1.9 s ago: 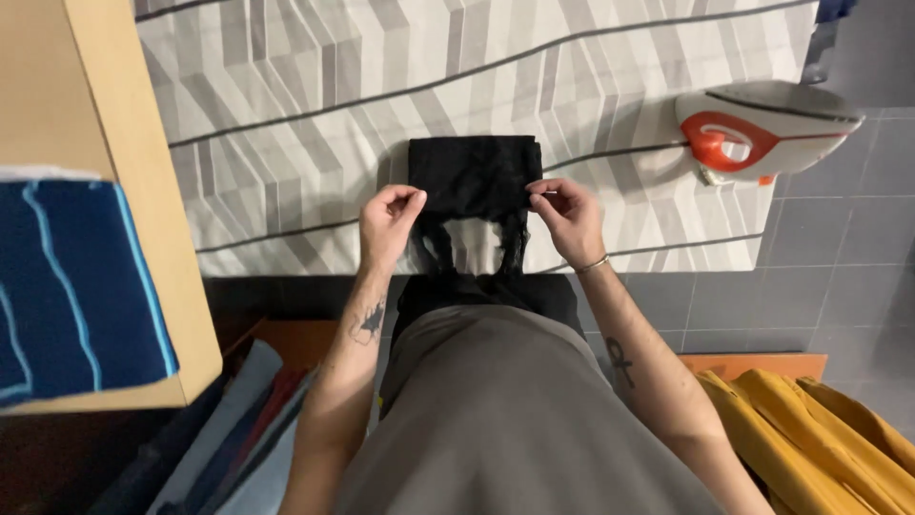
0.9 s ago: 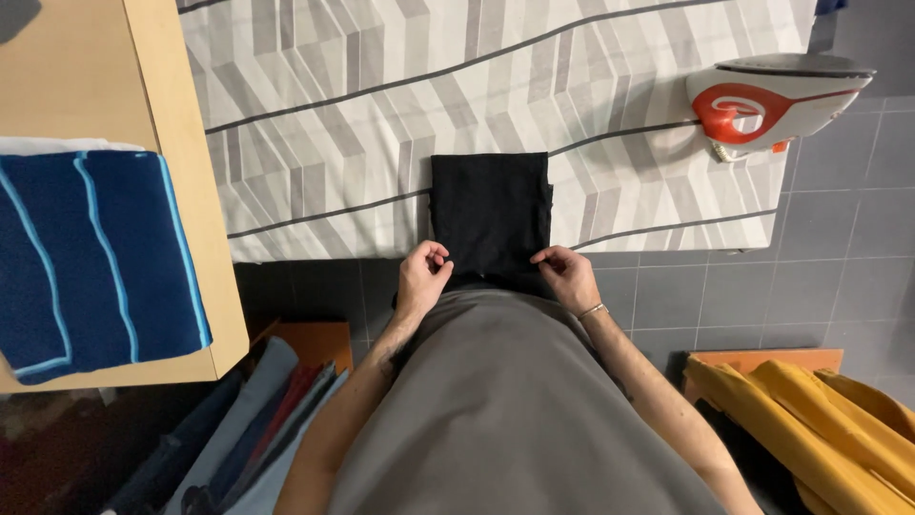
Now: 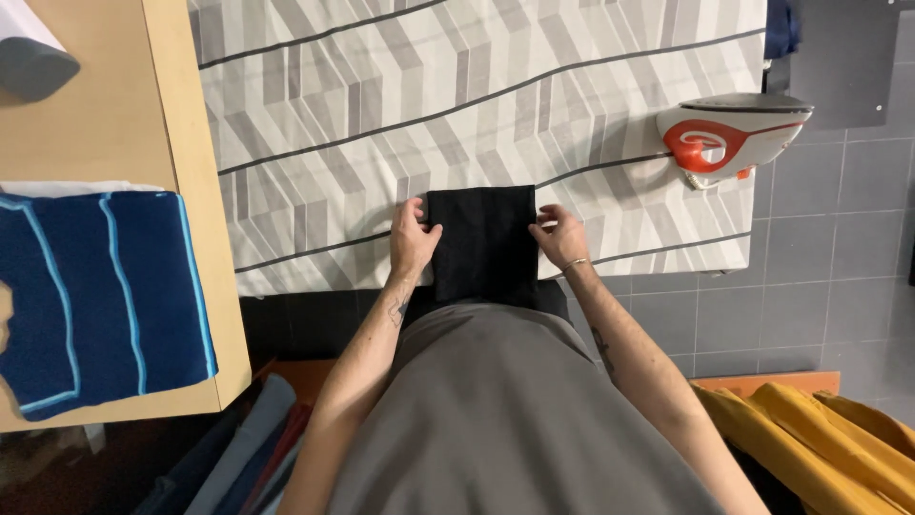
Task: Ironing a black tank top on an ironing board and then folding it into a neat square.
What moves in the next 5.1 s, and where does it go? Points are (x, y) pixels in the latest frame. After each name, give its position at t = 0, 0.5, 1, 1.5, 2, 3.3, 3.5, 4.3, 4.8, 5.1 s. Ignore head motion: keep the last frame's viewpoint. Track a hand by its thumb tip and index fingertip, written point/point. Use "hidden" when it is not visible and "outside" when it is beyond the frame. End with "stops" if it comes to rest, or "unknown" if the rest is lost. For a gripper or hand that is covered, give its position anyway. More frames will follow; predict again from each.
black tank top: (483, 243) (484, 242) (482, 244) (487, 247) (497, 181) (491, 170) stops
white and orange steam iron: (729, 137) (729, 137) (729, 137) (729, 137) (729, 137) (729, 137) (729, 137) (729, 137) (719, 120) (558, 166)
left hand: (439, 229)/(420, 203) (450, 233)/(425, 203) (449, 231)/(425, 202) (450, 221)/(441, 216) (463, 166)/(453, 152) (444, 218)/(432, 204) (440, 209)/(434, 185) (460, 233)/(471, 224) (483, 248)/(498, 220) (486, 257)/(504, 229)
right hand: (527, 227)/(539, 209) (517, 220)/(531, 191) (519, 222)/(533, 196) (532, 221)/(534, 204) (553, 172)/(555, 150) (537, 227)/(546, 212) (529, 230)/(538, 195) (667, 207)/(719, 198) (693, 133)/(740, 103) (548, 188)/(553, 134)

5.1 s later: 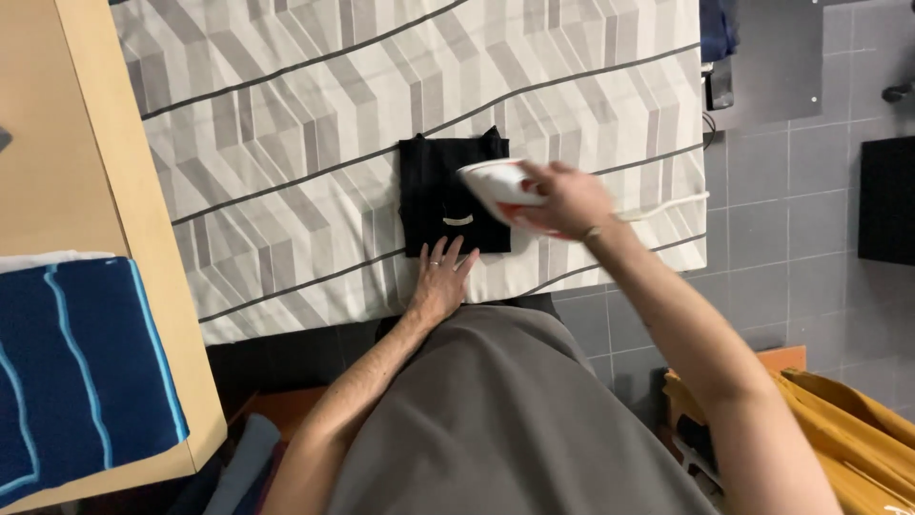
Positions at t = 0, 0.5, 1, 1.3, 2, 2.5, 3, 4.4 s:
white and orange steam iron: (522, 196) (503, 184) (504, 150) (487, 188) (484, 159) (459, 201) (456, 171) (463, 159)
left hand: (462, 281)/(477, 253) (462, 277)/(475, 251) (463, 282)/(473, 252) (463, 283)/(467, 252) (455, 280)/(466, 253) (453, 277)/(467, 254) (454, 279)/(465, 254) (444, 276)/(451, 261)
right hand: (514, 217)/(514, 164) (481, 198)/(481, 158) (472, 160)/(489, 136) (459, 200)/(465, 166) (456, 174)/(459, 138) (434, 212)/(430, 174) (433, 178)/(438, 143) (448, 174)/(432, 136)

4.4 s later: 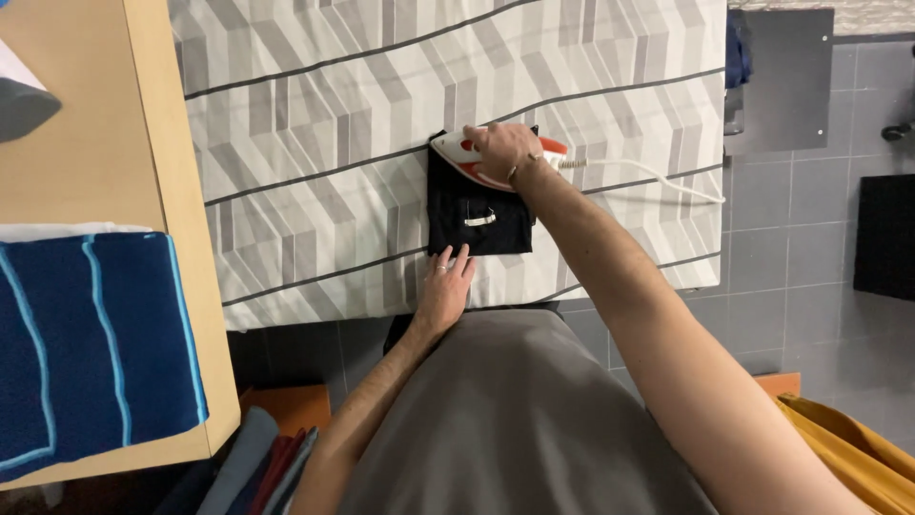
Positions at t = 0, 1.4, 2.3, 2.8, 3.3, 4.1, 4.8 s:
white and orange steam iron: (493, 157) (632, 132) (682, 156) (678, 180) (681, 188) stops
left hand: (464, 274)/(471, 259) (468, 283)/(482, 254) (473, 282)/(483, 254) (553, 195)/(563, 177) (524, 146)/(517, 126) (437, 209)/(419, 199) (465, 201)/(439, 175)
right hand: (477, 171)/(464, 133) (621, 136)/(650, 110) (668, 164)/(717, 146) (663, 209)/(697, 198) (624, 252)/(644, 237) (524, 211)/(537, 208) (520, 209)/(546, 165)

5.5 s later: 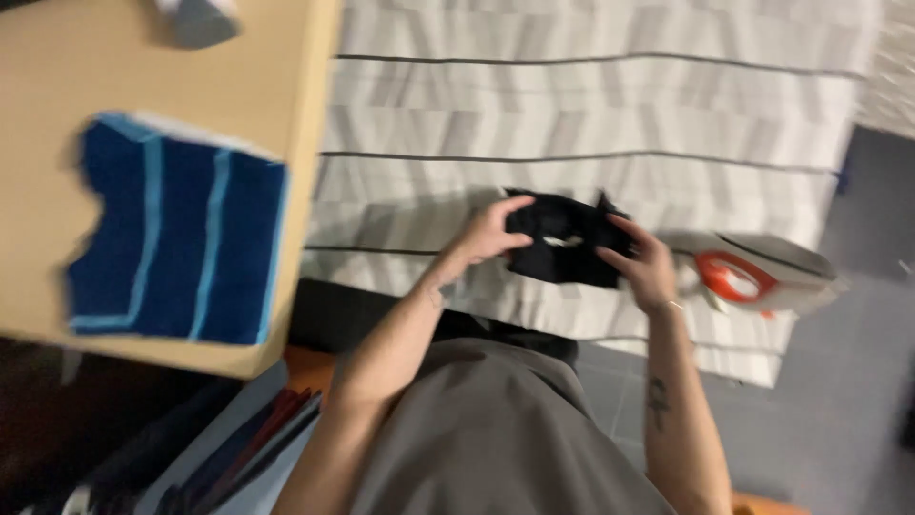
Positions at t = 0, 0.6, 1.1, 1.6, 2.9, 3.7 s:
black tank top: (566, 239) (372, 253) (134, 254) (148, 258) (127, 251) (134, 251)
left hand: (531, 238)/(532, 196) (347, 300)/(300, 238) (156, 309)/(77, 282) (132, 310)/(76, 293) (133, 320)/(66, 314) (206, 418)/(185, 407)
right hand: (599, 251)/(616, 214) (437, 232)/(407, 171) (217, 207)/(158, 172) (206, 199)/(161, 162) (182, 189)/(158, 148) (277, 325)/(288, 319)

